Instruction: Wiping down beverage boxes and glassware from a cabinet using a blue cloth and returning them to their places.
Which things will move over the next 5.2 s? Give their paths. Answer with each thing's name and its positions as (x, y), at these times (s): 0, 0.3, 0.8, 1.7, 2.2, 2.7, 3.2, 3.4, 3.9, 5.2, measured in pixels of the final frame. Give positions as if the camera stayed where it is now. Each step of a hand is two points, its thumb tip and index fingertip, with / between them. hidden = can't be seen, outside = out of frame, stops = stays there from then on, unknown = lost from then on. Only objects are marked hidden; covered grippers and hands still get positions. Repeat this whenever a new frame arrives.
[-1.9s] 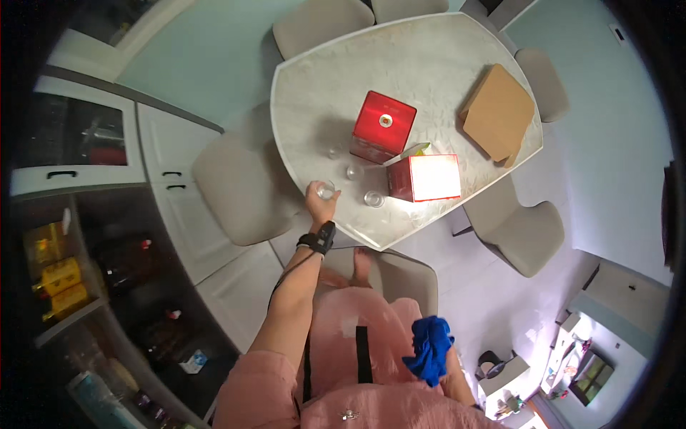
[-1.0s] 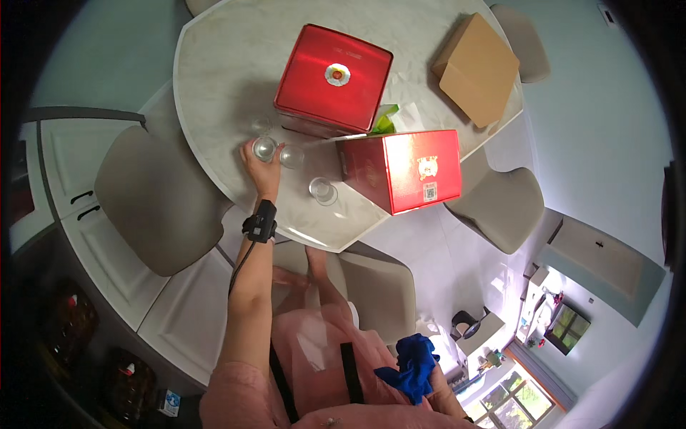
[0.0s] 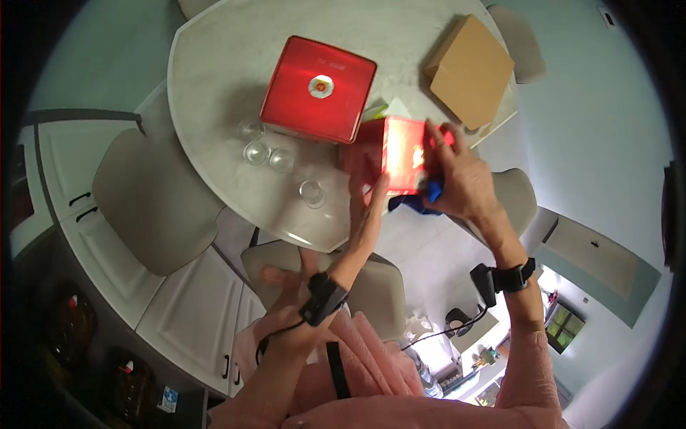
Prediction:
blue cloth: (420, 199) (431, 165) (437, 194) (251, 343) (167, 378) (180, 396) (192, 412) (197, 417) outside hidden
red cardboard liquor box: (394, 156) (407, 113) (411, 127) stops
left hand: (382, 176)/(361, 155) (391, 143)/(372, 124) (300, 195)/(316, 194) (106, 402)/(96, 372) unknown
right hand: (425, 190)/(427, 122) (438, 158)/(441, 89) (447, 205)/(460, 150) (262, 339)/(258, 321) (186, 392)/(186, 361) (197, 408)/(193, 373) (196, 421)/(194, 396) outside/(198, 406) outside unknown

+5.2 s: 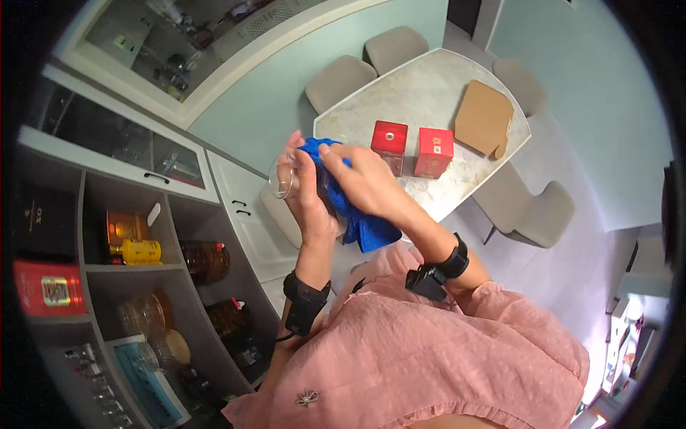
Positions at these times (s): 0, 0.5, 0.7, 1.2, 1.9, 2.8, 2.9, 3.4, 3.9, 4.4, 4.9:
blue cloth: (348, 204) (408, 199) (430, 187) (444, 191) (467, 217) (475, 218) (471, 227) (428, 265) (424, 238) (420, 260) (414, 253)
clear drinking glass: (292, 179) (372, 160) (397, 158) (398, 152) (413, 159) (431, 213) (431, 229) hidden hidden hidden hidden
left hand: (294, 154)/(306, 143) (368, 143)/(381, 150) (394, 141)/(410, 147) (393, 132)/(420, 154) (362, 98)/(410, 132) (437, 217)/(435, 205) (431, 231)/(428, 217) (431, 217)/(429, 211) (433, 209)/(431, 207) (426, 206)/(426, 202) (433, 211)/(428, 210)
right hand: (325, 155)/(329, 169) (391, 182)/(394, 157) (400, 191)/(417, 164) (413, 214)/(424, 190) (447, 228)/(456, 202) (452, 260)/(456, 246) (452, 267)/(454, 251) (439, 263)/(427, 242) (437, 248)/(434, 238) (427, 252)/(420, 228) (424, 264)/(414, 238)

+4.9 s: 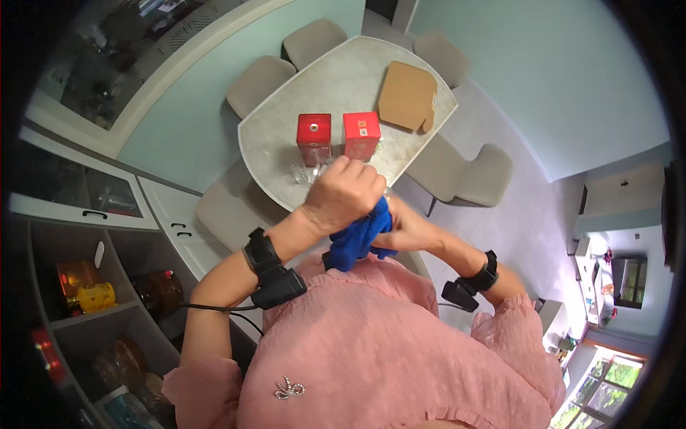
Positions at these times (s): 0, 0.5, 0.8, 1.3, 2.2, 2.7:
blue cloth: (359, 235) (391, 268) (371, 249) (400, 213) (388, 247) (407, 284)
clear drinking glass: hidden (351, 190) (354, 198) (359, 213) (313, 213) (330, 205)
left hand: (370, 189)/(365, 189) (391, 210)/(383, 205) (384, 204)/(379, 198) (381, 231)/(379, 216) (325, 203)/(317, 206) (338, 207)/(328, 198)
right hand: (372, 244)/(356, 220) (422, 247)/(401, 230) (380, 248)/(377, 229) (407, 235)/(406, 223) (411, 223)/(390, 219) (429, 265)/(413, 265)

